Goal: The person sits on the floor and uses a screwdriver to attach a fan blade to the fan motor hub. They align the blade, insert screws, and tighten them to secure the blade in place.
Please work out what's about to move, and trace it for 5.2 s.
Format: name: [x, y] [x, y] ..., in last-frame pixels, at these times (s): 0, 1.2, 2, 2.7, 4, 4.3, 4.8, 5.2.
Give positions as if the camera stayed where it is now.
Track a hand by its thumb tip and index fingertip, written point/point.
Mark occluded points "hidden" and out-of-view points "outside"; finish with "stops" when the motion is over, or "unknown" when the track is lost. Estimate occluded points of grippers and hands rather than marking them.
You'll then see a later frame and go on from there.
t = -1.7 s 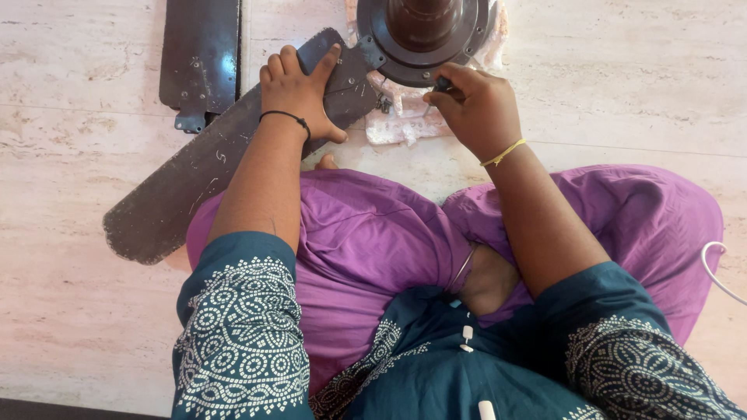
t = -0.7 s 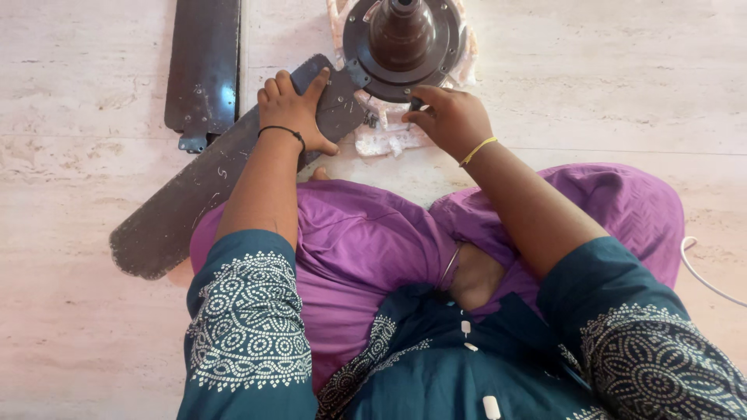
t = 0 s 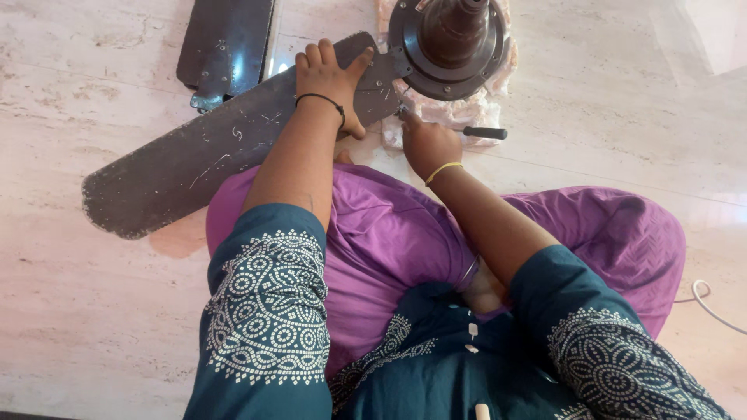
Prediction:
scratched dark brown fan blade: [239, 140] [247, 138] stops
right hand: [407, 130]/[408, 121] [427, 64]/[422, 62] [421, 64]/[415, 66] [408, 78]/[410, 73] [422, 60]/[419, 48] [420, 60]/[417, 54] [423, 61]/[417, 52] [427, 58]/[420, 50]

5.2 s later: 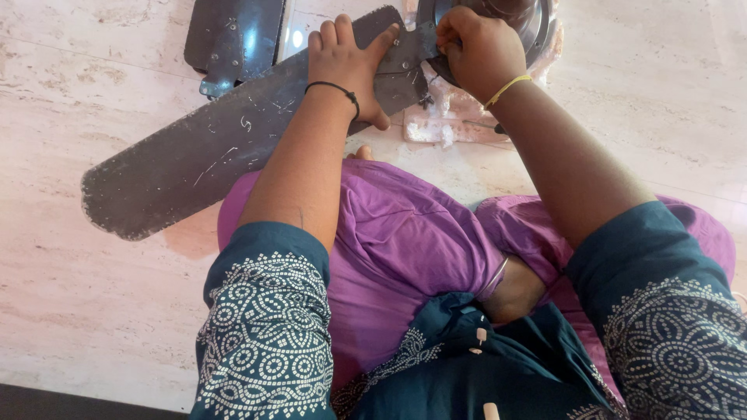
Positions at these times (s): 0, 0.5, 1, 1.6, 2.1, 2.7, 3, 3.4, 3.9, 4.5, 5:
scratched dark brown fan blade: [251, 126] [247, 127] [243, 126] [241, 126] [242, 126] [246, 126] [244, 125] [245, 127] [242, 136] [252, 138] [249, 142]
right hand: [451, 43]/[444, 34] [451, 42]/[445, 33] [449, 46]/[444, 37] [441, 49]/[445, 42] [437, 56]/[434, 52] [438, 54]/[440, 52] [435, 55]/[446, 58] [436, 59]/[447, 57] [424, 75]/[435, 75] [422, 75]/[438, 52] [428, 63]/[432, 42]

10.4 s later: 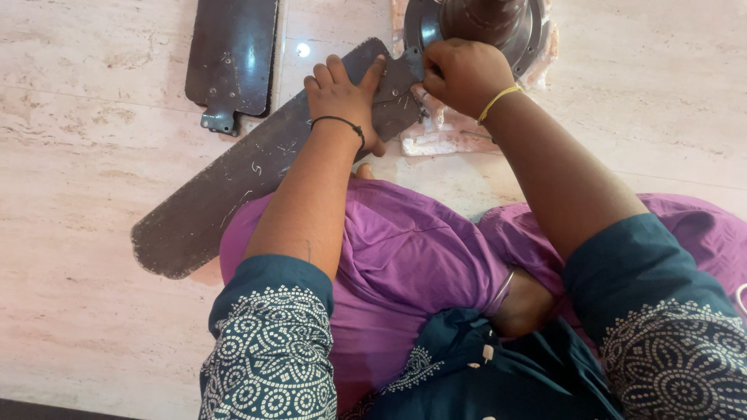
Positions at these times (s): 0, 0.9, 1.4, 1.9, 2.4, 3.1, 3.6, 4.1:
scratched dark brown fan blade: [271, 162] [271, 162] [261, 160] [264, 160] [264, 158] [264, 159] [259, 170] [257, 174]
right hand: [421, 80]/[434, 71] [423, 76]/[418, 45] [444, 97]/[442, 67] [436, 119]/[437, 117] [439, 128]/[432, 119] [423, 120]/[425, 105] [439, 87]/[435, 73] [418, 48]/[414, 50]

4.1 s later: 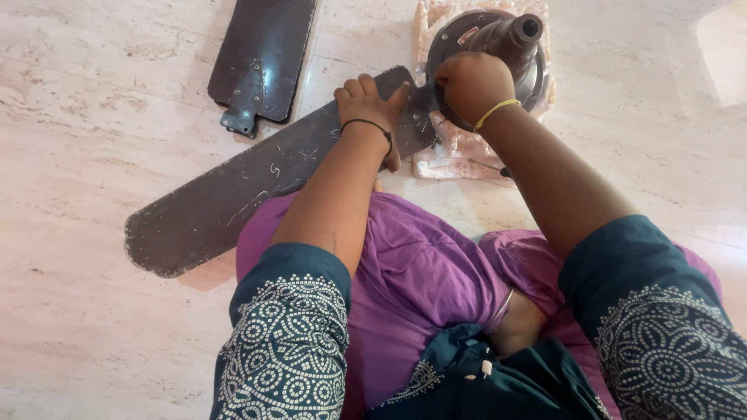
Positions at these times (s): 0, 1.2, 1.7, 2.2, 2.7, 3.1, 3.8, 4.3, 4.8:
right hand: [445, 78]/[440, 80] [444, 82]/[449, 78] [447, 86]/[445, 84] [445, 87]/[449, 82] [441, 82]/[450, 69] [440, 85]/[450, 82] [437, 99]/[448, 78] [440, 92]/[449, 73] [440, 85]/[442, 75]

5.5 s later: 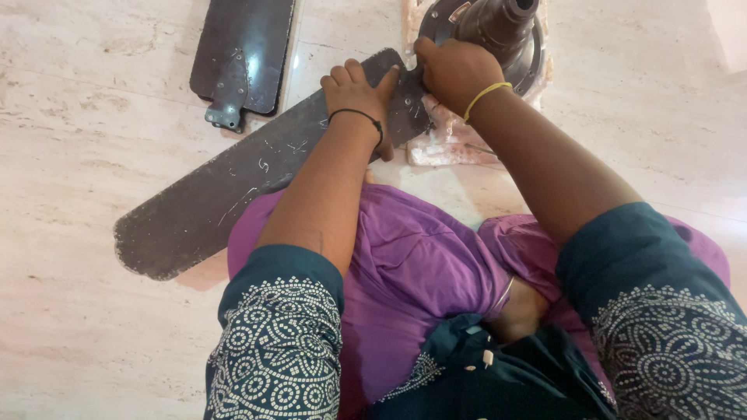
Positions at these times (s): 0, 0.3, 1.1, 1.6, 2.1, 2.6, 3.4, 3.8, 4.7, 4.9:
right hand: [431, 70]/[432, 57] [424, 66]/[438, 58] [424, 75]/[424, 61] [427, 80]/[430, 67] [427, 75]/[428, 65] [428, 73]/[429, 62] [421, 76]/[428, 62] [420, 77]/[425, 64] [447, 110]/[449, 96] [533, 116]/[542, 105]

